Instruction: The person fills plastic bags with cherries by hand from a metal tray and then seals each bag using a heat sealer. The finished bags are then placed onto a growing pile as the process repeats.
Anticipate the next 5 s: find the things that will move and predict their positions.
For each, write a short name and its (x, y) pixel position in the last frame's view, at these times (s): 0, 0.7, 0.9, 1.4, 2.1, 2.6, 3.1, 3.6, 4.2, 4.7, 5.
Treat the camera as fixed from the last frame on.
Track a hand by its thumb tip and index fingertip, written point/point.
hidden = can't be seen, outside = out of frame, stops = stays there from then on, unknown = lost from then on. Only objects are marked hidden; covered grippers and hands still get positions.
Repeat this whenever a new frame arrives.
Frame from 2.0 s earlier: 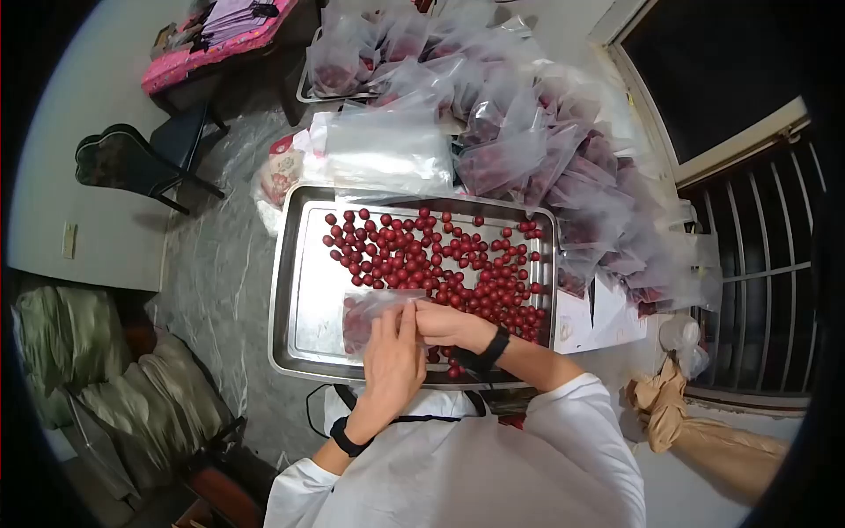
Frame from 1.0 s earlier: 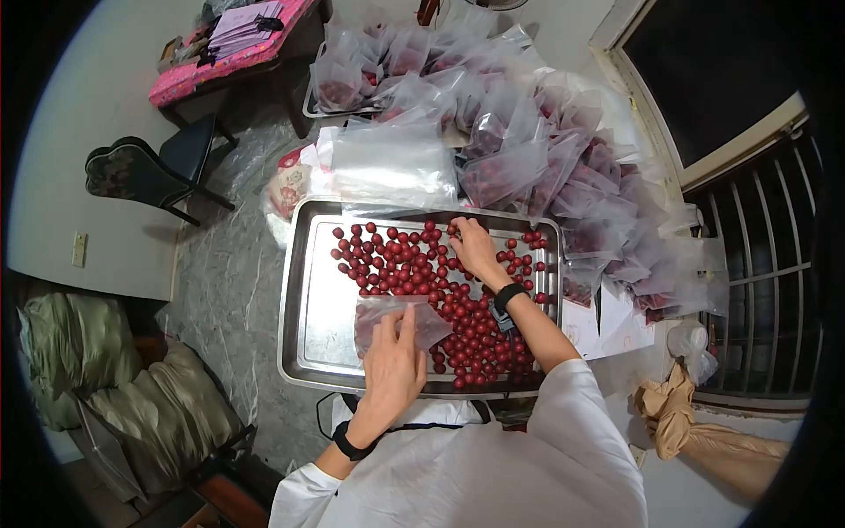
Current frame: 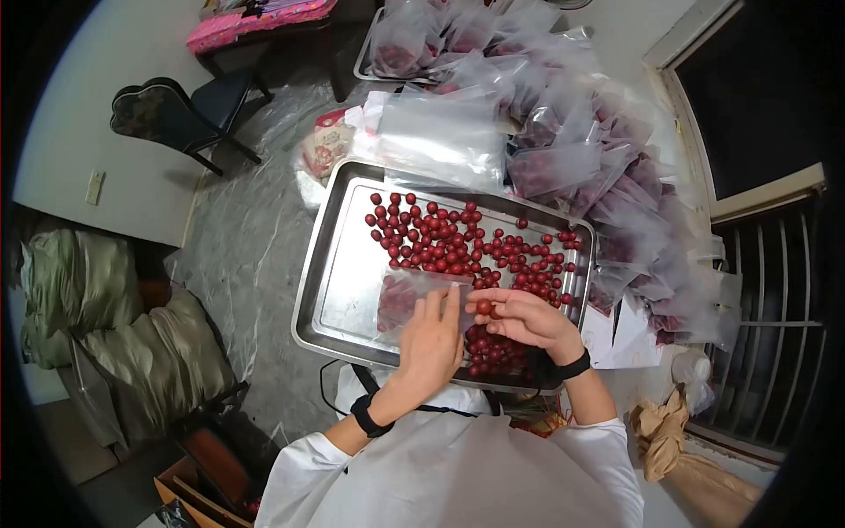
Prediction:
red cherry: hidden hidden hidden hidden hidden hidden hidden (446, 265) (431, 320) hidden hidden
left hand: (453, 333)/(454, 287) (447, 336)/(454, 291) (430, 330)/(440, 285) (385, 334)/(404, 283) (369, 333)/(382, 283) (377, 332)/(391, 280) (381, 334)/(393, 283) (383, 336)/(396, 285) (412, 333)/(422, 286) (409, 342)/(416, 292) (404, 342)/(415, 293)
right hand: (498, 310)/(471, 296) (433, 320)/(414, 310) (458, 322)/(440, 317) (486, 261)/(481, 252) (468, 264)/(473, 257) (476, 272)/(474, 268) (451, 270)/(445, 261) (446, 272)/(450, 260) (440, 321)/(417, 308) (392, 313)/(376, 307) (419, 330)/(400, 321)

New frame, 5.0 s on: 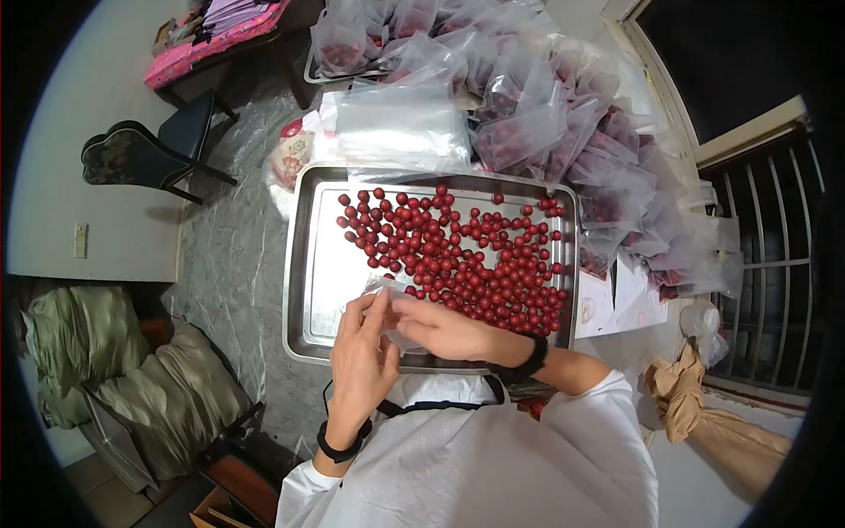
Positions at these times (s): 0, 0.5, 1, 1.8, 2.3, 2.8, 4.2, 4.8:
clear plastic bag of cherries: (388, 293) (385, 316) (371, 309) (371, 307) (371, 307) (375, 307) (379, 280) (370, 308)
left hand: (384, 343)/(385, 291) (358, 345)/(362, 289) (341, 338)/(342, 285) (342, 338)/(344, 284) (342, 338)/(344, 284) (349, 338)/(353, 284) (369, 325)/(362, 274) (348, 334)/(343, 278)
right hand: (400, 327)/(380, 321) (419, 272)/(429, 262) (421, 278)/(425, 261) (453, 252)/(449, 249) (434, 273)/(440, 263) (426, 266)/(431, 256) (374, 320)/(378, 312) (445, 282)/(435, 277)

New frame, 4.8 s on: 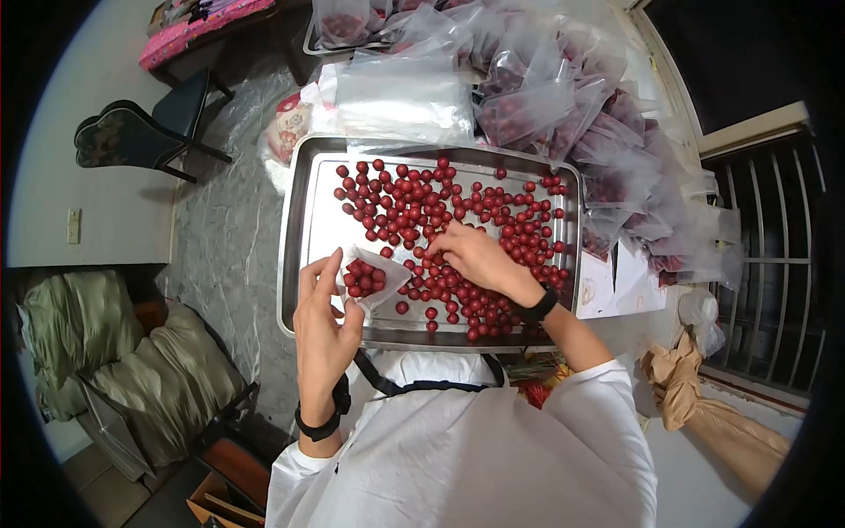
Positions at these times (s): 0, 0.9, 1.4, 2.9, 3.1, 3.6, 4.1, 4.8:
clear plastic bag of cherries: (370, 280) (374, 277) (373, 277) (382, 272) (383, 276) (375, 253) (379, 276) (377, 275)
red cherry: hidden hidden hidden (441, 241) (395, 264) hidden hidden hidden
left hand: (346, 308)/(342, 248) (351, 305)/(347, 247) (347, 306)/(346, 248) (363, 302)/(357, 247) (370, 299)/(364, 244) (365, 298)/(356, 246) (358, 301)/(349, 247) (353, 303)/(350, 246)
right hand: (446, 255)/(436, 250) (428, 262)/(421, 253) (472, 233)/(462, 225) (448, 241)/(421, 227) (396, 278)/(378, 268) (382, 296)/(374, 293) (463, 240)/(451, 239) (475, 258)/(480, 244)

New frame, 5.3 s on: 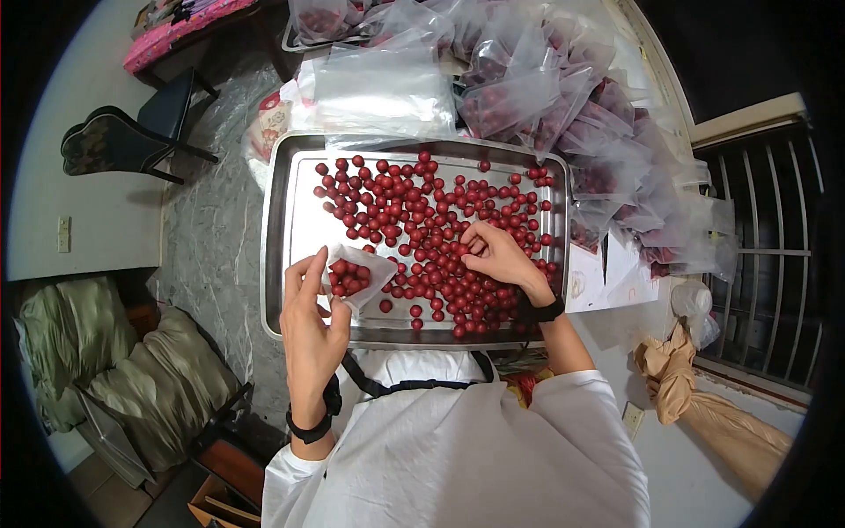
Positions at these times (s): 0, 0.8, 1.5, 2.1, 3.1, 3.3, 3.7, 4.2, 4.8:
clear plastic bag of cherries: (357, 276) (360, 276) (361, 276) (361, 276) (367, 259) (371, 260) (366, 275) stops
red cherry: hidden hidden hidden (460, 245) (355, 282) hidden hidden hidden hidden
left hand: (331, 307)/(327, 247) (336, 306)/(331, 247) (339, 306)/(334, 249) (341, 305)/(336, 248) (353, 305)/(349, 249) (351, 304)/(349, 248) (345, 305)/(340, 245) stops
right hand: (468, 261)/(468, 243) (456, 252)/(460, 239) (459, 251)/(461, 238) (458, 253)/(462, 239) (355, 286)/(339, 285) (347, 284)/(339, 291) (433, 230)/(415, 225) (450, 238)/(455, 226) (476, 219)/(468, 208)

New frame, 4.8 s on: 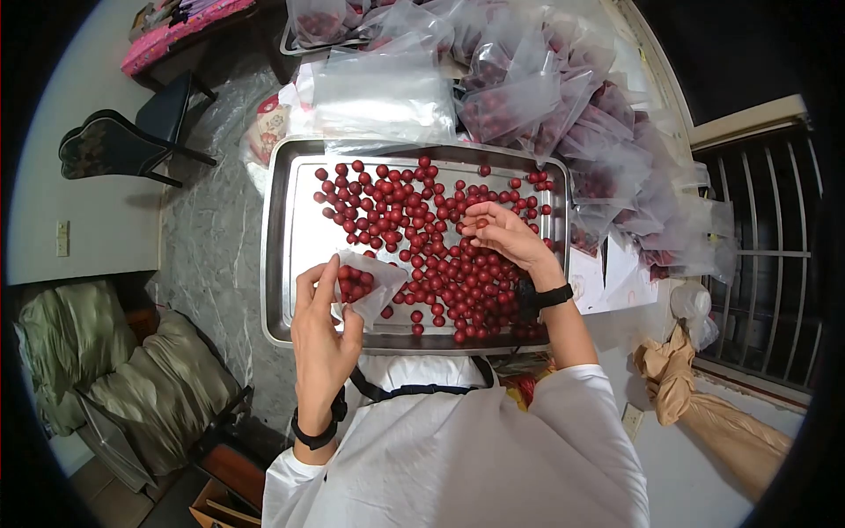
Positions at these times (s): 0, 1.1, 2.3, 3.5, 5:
red cherry: (481, 223) (421, 264) hidden hidden hidden
right hand: (476, 226)/(469, 215) (431, 259)/(401, 257) (413, 215)/(406, 206) (416, 242)/(406, 222) (395, 214)/(386, 209)

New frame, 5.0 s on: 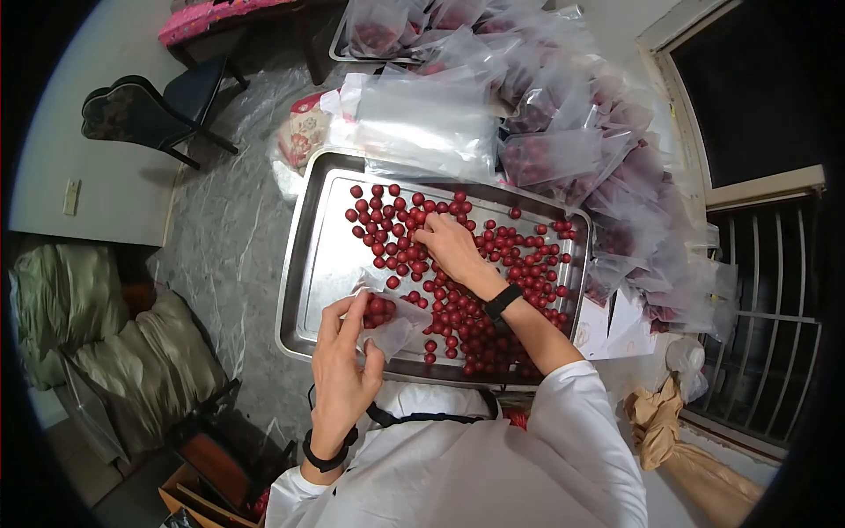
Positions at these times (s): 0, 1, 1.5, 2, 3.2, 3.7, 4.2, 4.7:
right hand: (428, 245)/(419, 239) (422, 247)/(422, 242) (463, 221)/(458, 211) (420, 226)/(425, 208) (388, 317)/(377, 312) (403, 262)/(413, 255) (401, 264)/(413, 257) (465, 234)/(460, 227)

